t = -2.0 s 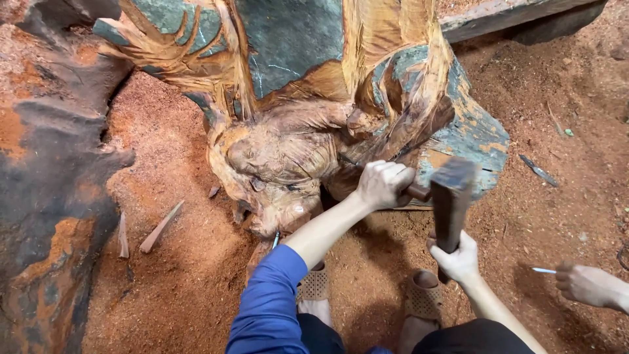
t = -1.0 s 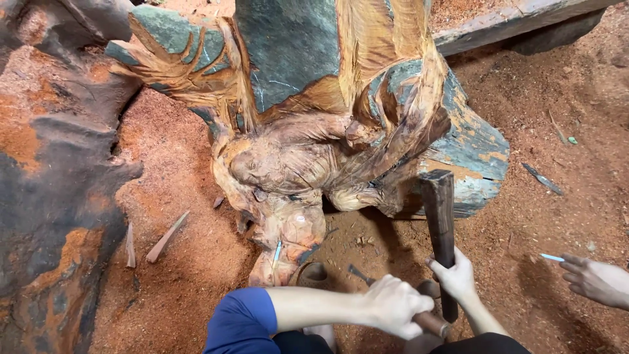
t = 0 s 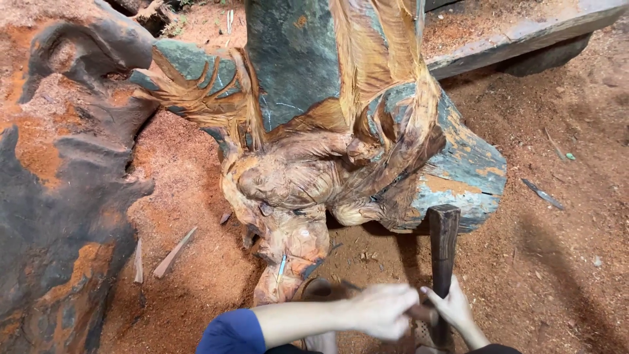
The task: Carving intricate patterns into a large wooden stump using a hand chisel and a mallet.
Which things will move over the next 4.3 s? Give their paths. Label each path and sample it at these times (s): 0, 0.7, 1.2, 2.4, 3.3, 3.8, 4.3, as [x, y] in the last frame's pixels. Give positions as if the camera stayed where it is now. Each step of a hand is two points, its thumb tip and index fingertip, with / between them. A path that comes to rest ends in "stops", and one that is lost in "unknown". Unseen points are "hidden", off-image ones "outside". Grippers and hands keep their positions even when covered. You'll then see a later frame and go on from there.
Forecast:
wooden-handled chisel: [391, 302] [308, 180] [402, 223] [392, 181] [386, 185] [386, 182] [388, 179]
dark wooden mallet: [442, 264] [441, 264] [442, 261] [471, 223] [525, 261] [479, 219] [458, 241]
left hand: [402, 316]/[405, 306] [323, 177]/[323, 171] [448, 250]/[426, 247] [440, 198]/[427, 195] [431, 189]/[416, 197] [416, 194]/[424, 187] [422, 196]/[419, 195]
right hand: [423, 288]/[439, 282] [425, 290]/[436, 283] [422, 287]/[431, 293] [453, 252]/[463, 244] [451, 249]/[462, 251] [452, 243]/[459, 247] [441, 228]/[445, 201]

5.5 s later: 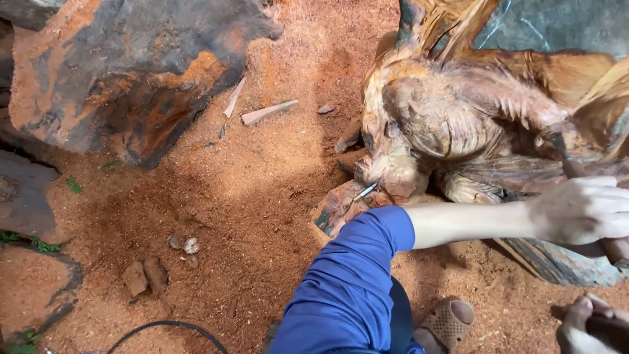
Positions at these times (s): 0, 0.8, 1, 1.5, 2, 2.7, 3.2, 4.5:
wooden-handled chisel: [588, 197] [584, 202] [605, 204] [596, 202] [590, 205] [572, 201] [573, 192] [578, 188]
dark wooden mallet: hidden [604, 325] [601, 299] [597, 299] [591, 328] [560, 284] [539, 286] [547, 280]
left hand: [623, 227]/[613, 230] outside/[617, 239] outside/[619, 239] outside/[610, 242] outside/[609, 245] [619, 249]/[583, 239] [614, 241]/[573, 234] [619, 253]/[585, 246]

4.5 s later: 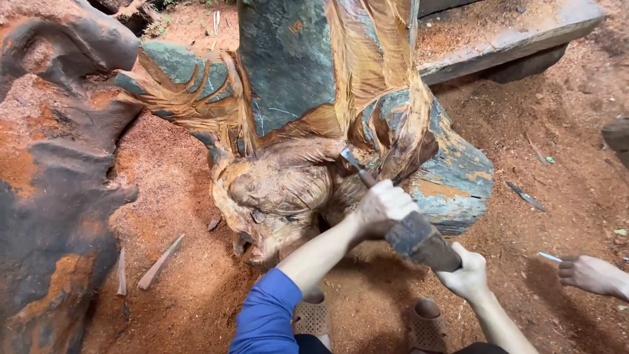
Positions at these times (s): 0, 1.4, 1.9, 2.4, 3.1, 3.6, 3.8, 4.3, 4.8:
wooden-handled chisel: [374, 187] [398, 301] [381, 331] [376, 336] [381, 334] stops
dark wooden mallet: [430, 248] [456, 262] [434, 271] [406, 305] stops
left hand: [422, 214]/[408, 220] [440, 337]/[421, 337] outside/[410, 345] outside/[401, 349] outside outside stops
right hand: [438, 266]/[451, 270] [437, 288]/[442, 281] [427, 305]/[434, 303] [413, 347]/[414, 335] [411, 347]/[421, 351] [412, 347]/[409, 343] stops

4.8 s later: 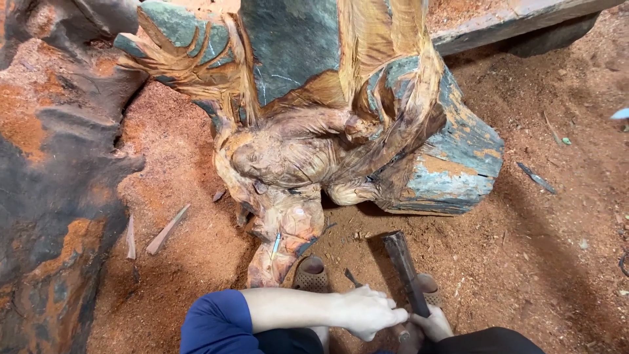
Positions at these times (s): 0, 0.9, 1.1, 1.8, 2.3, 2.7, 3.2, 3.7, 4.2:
wooden-handled chisel: [374, 304] [389, 265] [411, 241] [421, 192] [412, 186] [419, 188] [423, 183] [423, 182] [418, 178]
dark wooden mallet: [407, 276] [418, 269] [440, 267] [504, 269] [461, 234] [509, 271] [502, 275] [510, 278] [469, 238]
left hand: [373, 328]/[395, 318] [409, 305]/[409, 292] [452, 269]/[428, 263] [460, 211]/[444, 210] [451, 209]/[440, 206] [453, 213]/[444, 209] [453, 202]/[445, 199] [467, 214]/[448, 200] [454, 199]/[445, 195]
right hand: [406, 315]/[404, 311] [411, 309]/[409, 305] [425, 299]/[432, 296] [459, 276]/[469, 271] [447, 249]/[450, 249] [449, 254]/[464, 256] [450, 247]/[459, 251] [454, 256]/[466, 257] [445, 248]/[450, 257]

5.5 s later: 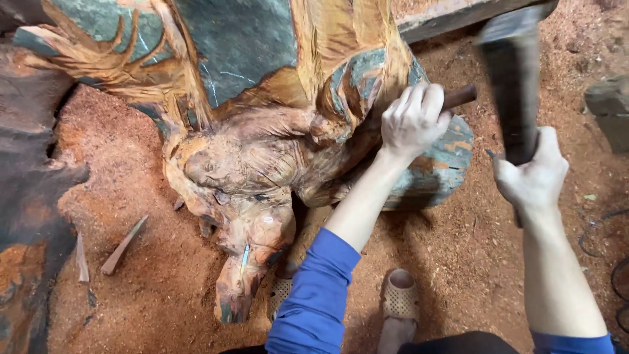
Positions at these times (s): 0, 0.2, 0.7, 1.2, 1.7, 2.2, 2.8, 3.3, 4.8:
wooden-handled chisel: [423, 111] [421, 109] [423, 98] [421, 132] [416, 112] [415, 109] [409, 126] [401, 130] [383, 171]
dark wooden mallet: [515, 106] [493, 94] [505, 118] [528, 103] [492, 92] [522, 109] [484, 108] [475, 113] [474, 204]
left hand: [440, 102]/[435, 94] [437, 99]/[437, 91] [441, 87]/[433, 83] [435, 117]/[444, 98] [438, 102]/[438, 90] [434, 101]/[433, 85] [428, 116]/[430, 102] [423, 122]/[424, 107] [419, 168]/[408, 169]
right hand: [500, 155]/[524, 141] [493, 159]/[510, 143] [501, 150]/[511, 135] [484, 147]/[494, 139] [498, 155]/[514, 141] [502, 152]/[502, 140] [493, 165]/[503, 155] [478, 171]/[488, 160] [448, 237]/[461, 220]

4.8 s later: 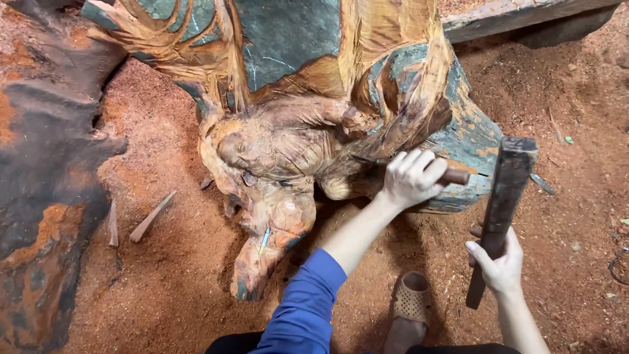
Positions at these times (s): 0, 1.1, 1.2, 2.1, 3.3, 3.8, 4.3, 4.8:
wooden-handled chisel: [411, 168] [399, 166] [397, 166] [395, 163] [382, 176] [381, 185] [378, 192] [382, 209]
dark wooden mallet: [501, 211] [480, 184] [469, 183] [474, 179] [448, 194] [442, 211] [467, 227] [442, 237]
left hand: [448, 168]/[437, 168] [436, 174]/[422, 161] [434, 167]/[419, 162] [420, 156]/[417, 159] [412, 179]/[406, 176] [402, 182]/[400, 180] [413, 191]/[398, 194] [407, 218]/[403, 204]
right hand: [470, 243]/[486, 227] [460, 219]/[464, 213] [459, 220]/[466, 209] [458, 217]/[465, 206] [438, 228]/[447, 217] [430, 236]/[440, 230] [427, 249]/[440, 241] [420, 262]/[428, 255]

